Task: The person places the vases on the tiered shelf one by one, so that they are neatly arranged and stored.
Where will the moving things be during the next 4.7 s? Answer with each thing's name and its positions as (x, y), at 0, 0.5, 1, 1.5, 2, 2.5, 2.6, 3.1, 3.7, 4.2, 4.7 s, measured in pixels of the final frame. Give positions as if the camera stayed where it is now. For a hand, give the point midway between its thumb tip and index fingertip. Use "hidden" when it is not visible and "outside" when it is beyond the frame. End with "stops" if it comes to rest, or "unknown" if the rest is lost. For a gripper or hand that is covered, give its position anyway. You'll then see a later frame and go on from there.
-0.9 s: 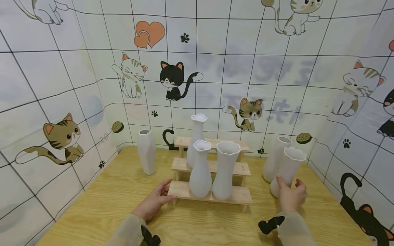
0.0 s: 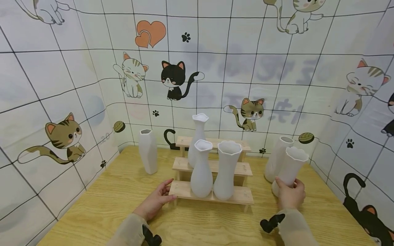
white vase with wide scalloped rim: (288, 172) (289, 172) (289, 170) (289, 163) (281, 154) (273, 145) (270, 144) (260, 142) (251, 142) (245, 141) (242, 140)
right hand: (289, 178) (290, 178) (290, 176) (286, 169) (282, 161) (273, 153) (271, 151) (260, 149) (250, 149) (245, 149) (241, 148)

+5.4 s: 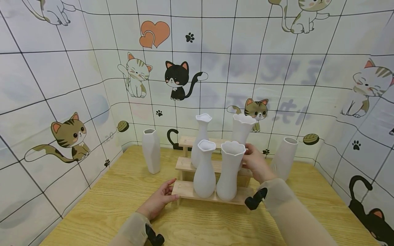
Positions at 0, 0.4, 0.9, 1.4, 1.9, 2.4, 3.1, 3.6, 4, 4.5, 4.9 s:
right hand: (240, 149) (238, 148) (236, 148) (235, 150) (243, 154) (270, 158) (289, 159) (290, 162) (289, 161) (285, 159) (285, 161)

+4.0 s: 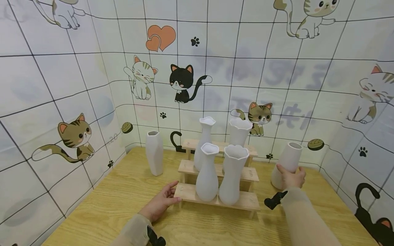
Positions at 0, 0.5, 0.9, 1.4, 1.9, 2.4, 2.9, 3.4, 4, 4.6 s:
white tapered vase with plain round rim: (287, 165) (286, 164) (287, 165) (287, 165) (287, 161) (287, 153) (286, 142) (282, 129) (269, 121) (256, 120)
right hand: (293, 166) (289, 164) (289, 166) (290, 164) (291, 159) (292, 153) (290, 141) (285, 127) (272, 119) (259, 118)

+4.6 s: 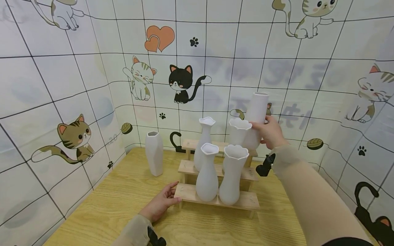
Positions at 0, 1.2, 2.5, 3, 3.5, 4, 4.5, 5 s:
white tapered vase with plain round rim: (255, 120) (246, 118) stops
right hand: (258, 118) (250, 120) (250, 121) (257, 128) (268, 144) (268, 178) (260, 191) (255, 194)

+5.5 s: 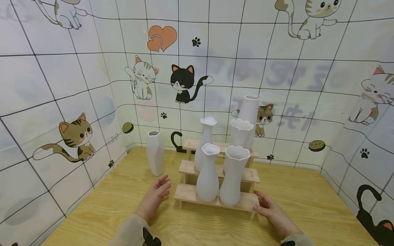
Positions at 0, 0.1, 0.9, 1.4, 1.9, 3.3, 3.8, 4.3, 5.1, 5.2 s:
white faceted vase: (155, 153) (155, 153) (155, 153) (156, 153) (155, 153) (158, 148) (159, 140) (163, 132) (175, 120) (177, 119)
left hand: (170, 179) (166, 176) (150, 155) (155, 151) (157, 151) (160, 145) (162, 137) (165, 129) (178, 116) (181, 115)

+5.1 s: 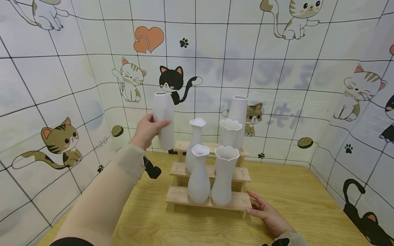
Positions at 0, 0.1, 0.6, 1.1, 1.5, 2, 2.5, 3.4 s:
white faceted vase: (164, 122) (166, 121) (177, 119) (182, 119) (186, 119) stops
left hand: (167, 118) (170, 117) (179, 115) (186, 116) (190, 117) (190, 117) (190, 117) (188, 122)

